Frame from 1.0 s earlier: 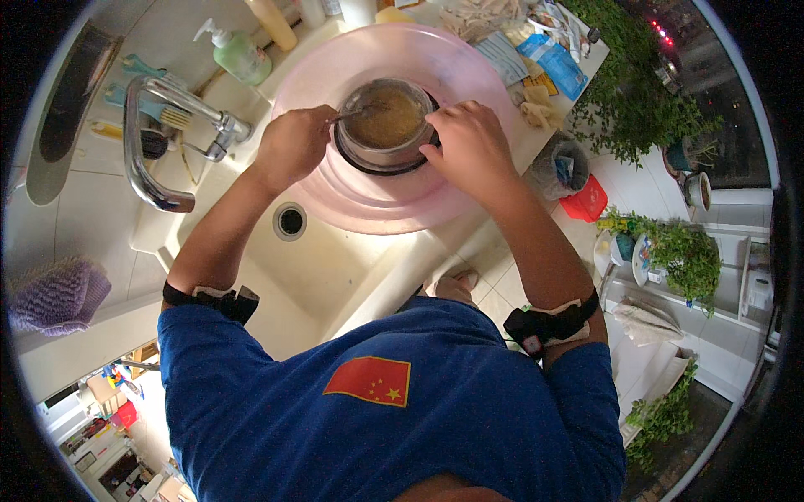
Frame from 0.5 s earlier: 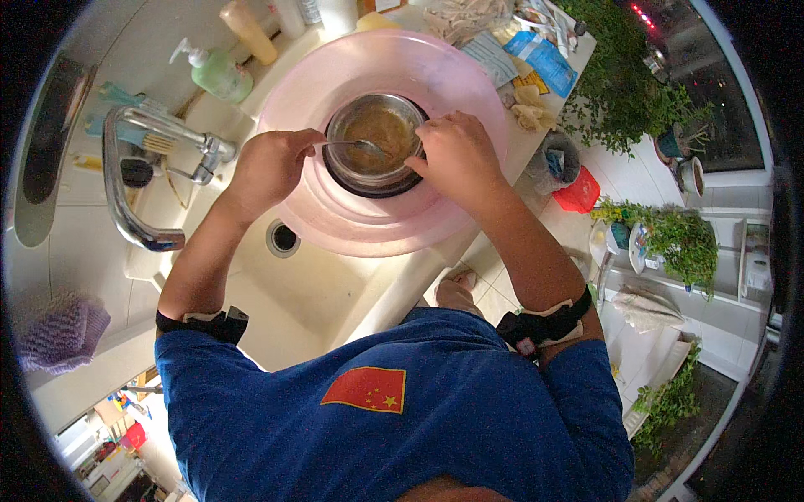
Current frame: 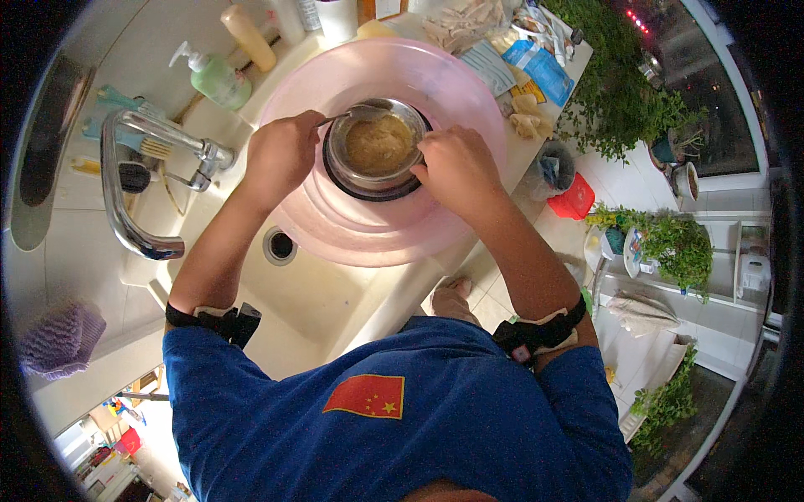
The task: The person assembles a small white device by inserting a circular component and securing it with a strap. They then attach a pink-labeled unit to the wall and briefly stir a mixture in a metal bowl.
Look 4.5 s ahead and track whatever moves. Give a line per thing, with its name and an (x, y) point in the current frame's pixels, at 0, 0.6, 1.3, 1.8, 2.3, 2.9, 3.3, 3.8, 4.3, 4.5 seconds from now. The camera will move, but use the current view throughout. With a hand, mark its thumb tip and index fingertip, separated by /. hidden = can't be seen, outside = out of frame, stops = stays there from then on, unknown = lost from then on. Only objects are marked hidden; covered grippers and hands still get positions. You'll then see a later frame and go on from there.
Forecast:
metal spoon: (345, 114) (366, 136) (357, 114) (367, 122) (341, 122) (341, 109) (347, 141) (339, 113) (339, 154) (348, 127)
left hand: (310, 131)/(321, 120) (322, 140)/(341, 129) (306, 133)/(319, 119) (326, 130)/(339, 121) (305, 137)/(323, 124) (296, 128)/(311, 116) (304, 150)/(318, 139) (300, 131)/(315, 114) (314, 153)/(316, 146) (312, 136)/(317, 130)

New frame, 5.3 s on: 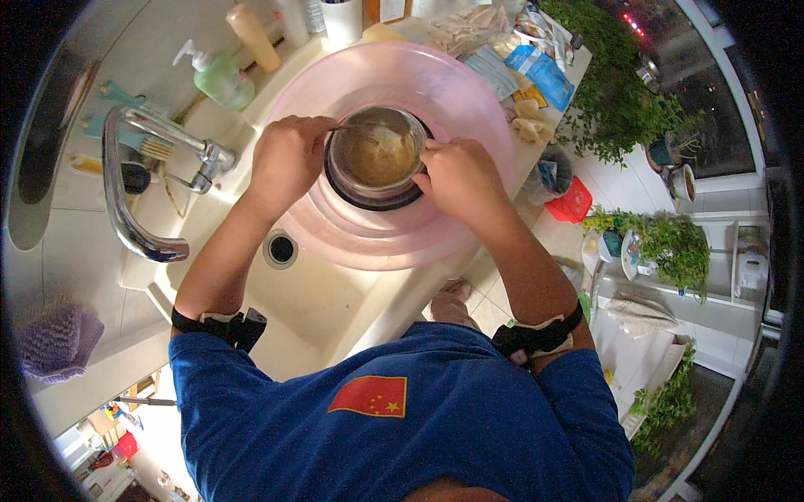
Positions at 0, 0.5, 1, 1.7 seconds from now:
metal spoon: (359, 125) (354, 144) (360, 122) (351, 117)
left hand: (323, 133)/(333, 127) (309, 142)/(328, 133) (326, 131)/(335, 123) (303, 135)/(321, 122)

